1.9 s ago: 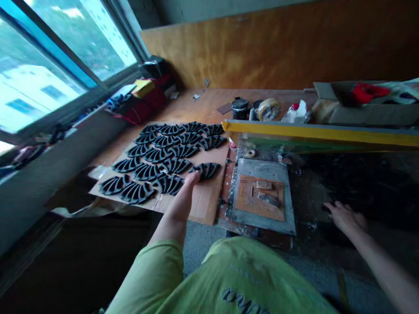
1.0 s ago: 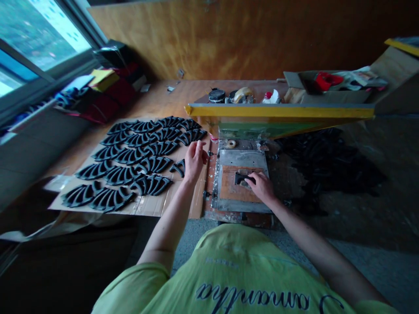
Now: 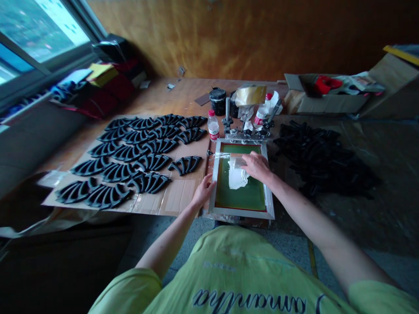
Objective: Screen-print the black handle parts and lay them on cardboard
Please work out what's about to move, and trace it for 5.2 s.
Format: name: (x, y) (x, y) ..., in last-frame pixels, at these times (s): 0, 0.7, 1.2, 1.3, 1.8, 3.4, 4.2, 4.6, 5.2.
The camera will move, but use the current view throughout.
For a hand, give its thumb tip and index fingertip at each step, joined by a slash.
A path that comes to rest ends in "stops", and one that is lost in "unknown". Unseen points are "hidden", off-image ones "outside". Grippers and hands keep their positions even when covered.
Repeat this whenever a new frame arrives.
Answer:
yellow-edged printing screen frame: (242, 179) (241, 178) (258, 146) (262, 122) stops
ink-covered squeegee: (240, 162) (243, 178) (247, 117) stops
black handle part: (174, 167) (174, 167) (174, 167) (174, 167) (174, 167) (174, 167) (179, 152) (179, 146) (181, 150)
black handle part: hidden hidden (245, 179) (244, 178) (218, 184) hidden (174, 156) (173, 149) (175, 151)
left hand: (215, 181)/(213, 175) (215, 181)/(213, 175) (197, 134)/(210, 140) (197, 121)/(211, 128) (228, 184)/(234, 190) unknown
right hand: (241, 167)/(242, 163) (242, 181)/(239, 180) (269, 156)/(271, 158) (255, 172)/(259, 173) (231, 185)/(230, 189) (259, 195)/(260, 196) (267, 198)/(268, 199) (292, 195)/(292, 193) (292, 181)/(295, 183)

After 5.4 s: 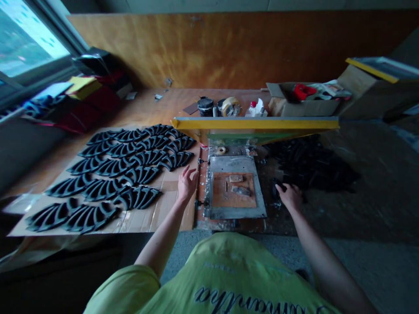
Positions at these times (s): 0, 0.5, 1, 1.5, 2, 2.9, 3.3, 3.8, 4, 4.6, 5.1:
yellow-edged printing screen frame: (245, 132) (245, 132) (247, 130) (241, 165) (234, 184) (236, 185) (248, 130) (249, 129) (249, 129) (247, 128) (236, 183)
ink-covered squeegee: (238, 123) (238, 123) (238, 123) (238, 123) (230, 169) (232, 161) stops
black handle part: (278, 188) (273, 177) (233, 186) (233, 189) hidden hidden (235, 184) (222, 186) (215, 186) (183, 190) (183, 190)
black handle part: hidden hidden hidden hidden hidden hidden hidden hidden (273, 181) (233, 186) hidden
left hand: (196, 173)/(196, 171) (200, 167)/(200, 165) (184, 133)/(191, 136) (189, 155)/(201, 162) (208, 191)/(206, 183) (203, 183)/(205, 180) (185, 137)/(198, 139) unknown
right hand: (276, 184)/(282, 185) (272, 180)/(273, 173) (234, 186)/(231, 185) (238, 191)/(234, 187) (232, 175)/(232, 172) (240, 151)/(241, 139) (242, 182)/(246, 180) (255, 186)/(246, 187) (275, 185)/(268, 186) (242, 188)/(231, 184) (252, 162)/(252, 153)

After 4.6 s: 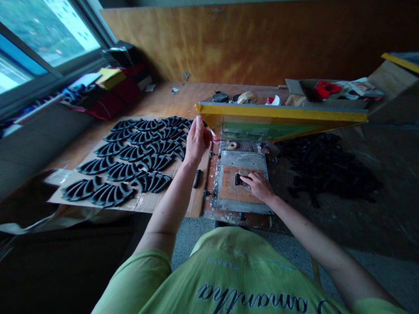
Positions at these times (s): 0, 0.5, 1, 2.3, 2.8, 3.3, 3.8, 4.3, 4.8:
yellow-edged printing screen frame: (262, 123) (245, 179) (243, 179) (264, 123) (264, 123) (264, 123) (247, 176) (242, 178) (243, 179)
ink-covered squeegee: (244, 155) (244, 155) (245, 185) hidden hidden hidden (245, 150) (244, 179) (244, 181)
black handle part: (242, 180) hidden hidden (243, 175) (217, 176) (190, 178) stops
black handle part: hidden hidden hidden hidden (296, 186) (243, 179) hidden hidden hidden
left hand: (199, 123)/(211, 133) (217, 180)/(215, 173) (217, 183)/(215, 177) (237, 173)/(239, 178) unknown
right hand: (250, 183)/(241, 178) (264, 158)/(264, 149) (250, 184)/(247, 187) (248, 179)/(249, 180) (300, 187)/(294, 186) (248, 181)/(242, 177) (276, 160)/(273, 160) (249, 182)/(245, 183) (245, 186)/(242, 185)

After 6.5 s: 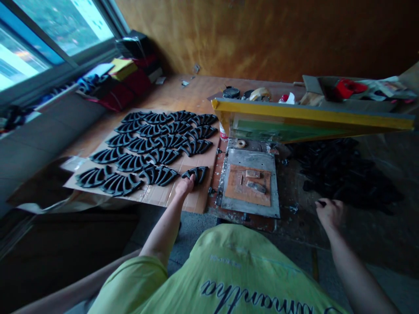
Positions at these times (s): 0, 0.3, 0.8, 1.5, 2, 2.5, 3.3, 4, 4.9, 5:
yellow-edged printing screen frame: (285, 122) (285, 122) (285, 122) (250, 179) (250, 179) (250, 179) (279, 123) (279, 123) (256, 177) (252, 179)
ink-covered squeegee: hidden hidden hidden (255, 159) (255, 181) (252, 160) hidden hidden (258, 152) (258, 152)
black handle part: (321, 203) (324, 204) (249, 181) hidden hidden hidden (236, 185) (183, 180) stops
left hand: (194, 176)/(191, 184) (192, 176)/(188, 183) (210, 133)/(217, 138) (224, 179)/(221, 171) (223, 180)/(221, 174) (223, 178)/(220, 170) (240, 183)/(245, 191) (188, 179)/(188, 190) (220, 163)/(224, 165) (223, 175)/(222, 170)
right hand: (316, 203)/(317, 201) (320, 205)/(323, 198) (251, 180)/(246, 179) (260, 158)/(263, 147) (255, 184)/(254, 186) (252, 163)/(252, 150) (243, 186)/(244, 187) (309, 182)/(313, 185) (286, 163)/(281, 157) (277, 158)/(277, 149)

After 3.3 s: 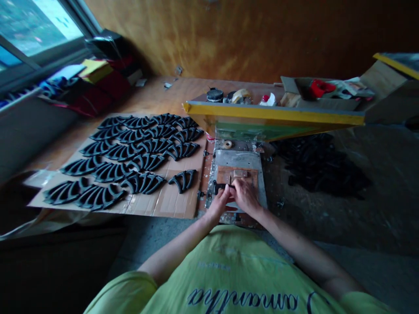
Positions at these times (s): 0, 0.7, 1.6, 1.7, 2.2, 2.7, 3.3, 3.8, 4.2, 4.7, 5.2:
yellow-edged printing screen frame: (259, 122) (259, 122) (243, 176) (239, 179) (237, 178) (237, 178) (258, 125) (264, 124) stops
ink-covered squeegee: hidden hidden (239, 152) (239, 152) (237, 186) (232, 166) hidden hidden hidden hidden hidden
black handle part: (177, 181) (177, 181) (177, 181) (177, 181) (177, 181) (177, 181) (177, 181) (177, 181) (177, 181) (174, 182) (176, 172)
black handle part: (221, 187) (169, 186) (169, 186) (169, 186) (169, 186) (169, 186) (169, 186) (169, 186) (169, 186) (169, 187) (169, 173)
black handle part: hidden (292, 181) hidden hidden hidden hidden (239, 179) (202, 191) (183, 192) (163, 193) (163, 176)
black handle part: hidden hidden hidden hidden hidden hidden hidden hidden (293, 181) (285, 184) (284, 185)
left hand: (227, 183)/(232, 191) (175, 184)/(176, 196) (204, 166)/(210, 167) (210, 177)/(209, 172) (211, 182)/(209, 176) (211, 181)/(209, 174) (194, 126)/(207, 127) (197, 182)/(203, 187) unknown
right hand: (231, 186)/(232, 187) (293, 176)/(296, 179) (270, 160)/(265, 155) (261, 156)/(261, 148) (244, 185)/(240, 187) (238, 173)/(235, 165) (246, 177)/(251, 177) (252, 182)/(249, 182) (297, 186)/(296, 181) (289, 185)/(287, 183) (288, 186)/(285, 184)

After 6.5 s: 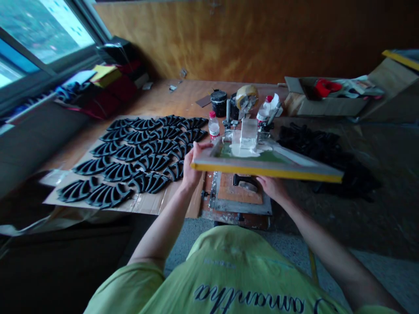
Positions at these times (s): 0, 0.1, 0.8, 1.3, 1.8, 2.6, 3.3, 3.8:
yellow-edged printing screen frame: (255, 156) (247, 174) (241, 179) (241, 179) (259, 123) (258, 126) stops
ink-covered squeegee: (249, 133) (249, 133) (243, 186) (238, 165) hidden hidden (242, 117) (242, 117)
black handle part: (244, 181) hidden hidden hidden (242, 179) hidden (187, 188) (187, 188)
left hand: (196, 143)/(212, 150) (204, 162)/(213, 168) (215, 183)/(213, 177) (215, 182)/(212, 174) (198, 126)/(212, 128) unknown
right hand: (260, 176)/(258, 173) (275, 167)/(272, 167) (247, 186)/(245, 188) (241, 171)/(240, 162) (252, 176)/(257, 177) unknown

